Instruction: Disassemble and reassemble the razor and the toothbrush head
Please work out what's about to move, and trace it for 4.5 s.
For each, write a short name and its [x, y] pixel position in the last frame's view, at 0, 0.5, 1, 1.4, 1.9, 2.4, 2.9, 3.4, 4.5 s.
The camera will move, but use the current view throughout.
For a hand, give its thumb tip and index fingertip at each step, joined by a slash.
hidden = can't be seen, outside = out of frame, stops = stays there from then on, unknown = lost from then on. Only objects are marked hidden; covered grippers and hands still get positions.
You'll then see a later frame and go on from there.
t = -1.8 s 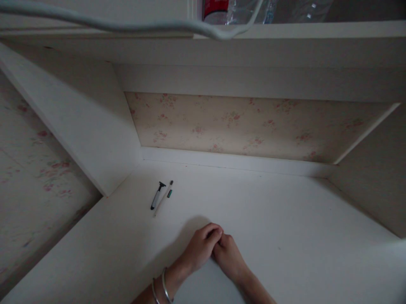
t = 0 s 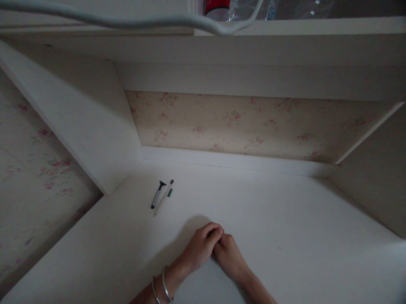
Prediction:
black and silver razor handle: [156, 196] [156, 196] [162, 190] [159, 188] [168, 187] [207, 213] [198, 209] [196, 210] [194, 215]
green razor blade cartridge: [163, 183] [163, 183] [163, 183] [159, 180] [167, 179] [202, 203] [199, 207] stops
left hand: [222, 229]/[226, 235] [171, 195]/[173, 195] [163, 189]/[158, 188] [159, 185]/[157, 188] [169, 186]/[168, 188] [201, 212]/[204, 214] [198, 213]/[202, 215] stops
right hand: [213, 238]/[204, 236] [208, 233]/[209, 248] stops

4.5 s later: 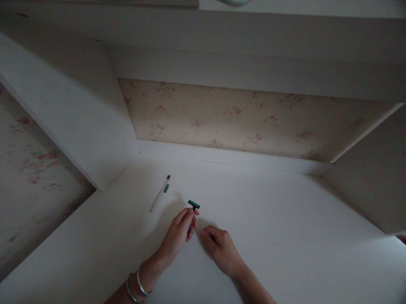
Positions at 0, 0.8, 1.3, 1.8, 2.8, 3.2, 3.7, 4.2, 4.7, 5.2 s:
black and silver razor handle: [192, 216] [193, 211] [194, 211] [194, 210] [194, 211] [200, 232] [217, 231] [220, 236] stops
green razor blade cartridge: [194, 204] [194, 204] [195, 205] [195, 205] [195, 204] [202, 207] [206, 210] [214, 214] [214, 217] [215, 220]
left hand: [193, 209]/[198, 214] [193, 209]/[197, 213] [193, 210]/[198, 214] [193, 211]/[197, 214] [193, 211]/[197, 213] [202, 213]/[206, 217] [213, 216]/[218, 218] [219, 224]/[219, 220] [219, 227]/[215, 215] [218, 229]/[219, 219]
right hand: [202, 231]/[204, 245] [203, 232]/[205, 246] [202, 231]/[205, 245] [202, 232]/[205, 246] [202, 231]/[204, 246] [207, 223]/[206, 236] [217, 219]/[211, 230] [218, 220]/[212, 225] [221, 218]/[214, 229] [222, 222]/[214, 236]

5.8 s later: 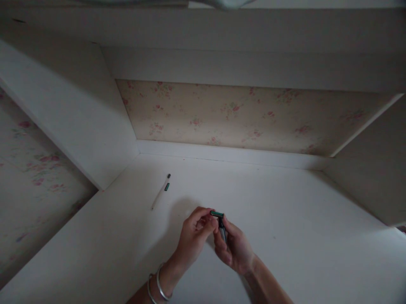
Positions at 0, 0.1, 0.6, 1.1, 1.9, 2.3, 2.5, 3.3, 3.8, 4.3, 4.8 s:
black and silver razor handle: [223, 231] [223, 231] [223, 230] [224, 231] [225, 230] [224, 226] [226, 226] [227, 218] [231, 210] [230, 209] [231, 219]
green razor blade cartridge: [217, 214] [218, 215] [214, 214] [216, 219] [210, 213] [207, 210] [207, 210] [210, 211] [210, 212] stops
left hand: [216, 220]/[217, 214] [215, 219]/[217, 215] [217, 223]/[218, 211] [219, 228]/[219, 215] [212, 222]/[211, 208] [212, 219]/[208, 208] [212, 219]/[208, 207] [213, 218]/[206, 206] [212, 218]/[205, 209] [213, 220]/[205, 211] [214, 221]/[206, 212]
right hand: [220, 215]/[213, 229] [221, 215]/[214, 230] [222, 217]/[215, 225] [222, 221]/[219, 232] [224, 221]/[220, 233] [225, 212]/[217, 221] [225, 211]/[220, 223] [224, 209]/[220, 204] [227, 209]/[226, 204] [230, 207]/[226, 206] [228, 207]/[224, 209]

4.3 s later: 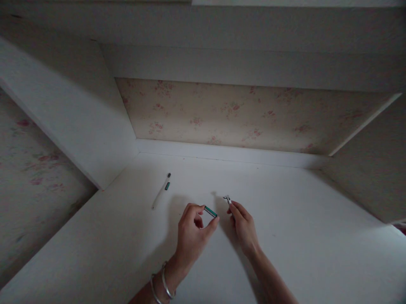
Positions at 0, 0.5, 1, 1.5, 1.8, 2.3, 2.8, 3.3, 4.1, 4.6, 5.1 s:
black and silver razor handle: [231, 208] [231, 217] [230, 211] [229, 206] [228, 204] [226, 206] [227, 205] [228, 215] [223, 213] stops
right hand: [231, 205]/[226, 205] [229, 205]/[225, 207] [227, 210]/[225, 205] [231, 207]/[228, 201] [230, 207]/[227, 204] [231, 205]/[226, 204] [231, 211]/[224, 212] [231, 212]/[222, 210] [222, 217]/[217, 205] [221, 213]/[218, 203] [221, 212]/[221, 230]

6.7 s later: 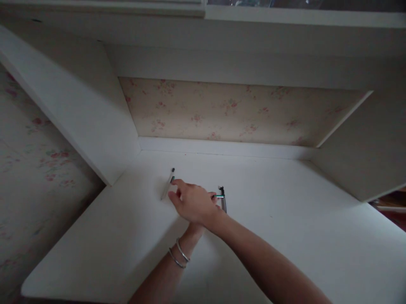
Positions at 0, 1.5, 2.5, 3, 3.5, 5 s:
green razor blade cartridge: [219, 197] hidden [212, 191] [210, 189] [216, 189] [213, 187]
white toothbrush with dark bristles: [167, 184] [204, 162] [229, 196] [224, 198] stops
left hand: [218, 197]/[216, 193] [215, 193]/[215, 190] [212, 194]/[212, 190] [208, 191]/[208, 186] [210, 191]/[213, 189] [210, 192]/[210, 189]
right hand: [172, 193]/[173, 184] [203, 181]/[202, 169] [238, 205]/[232, 209] [231, 207]/[226, 209] [228, 209]/[225, 217] [231, 208]/[230, 218]

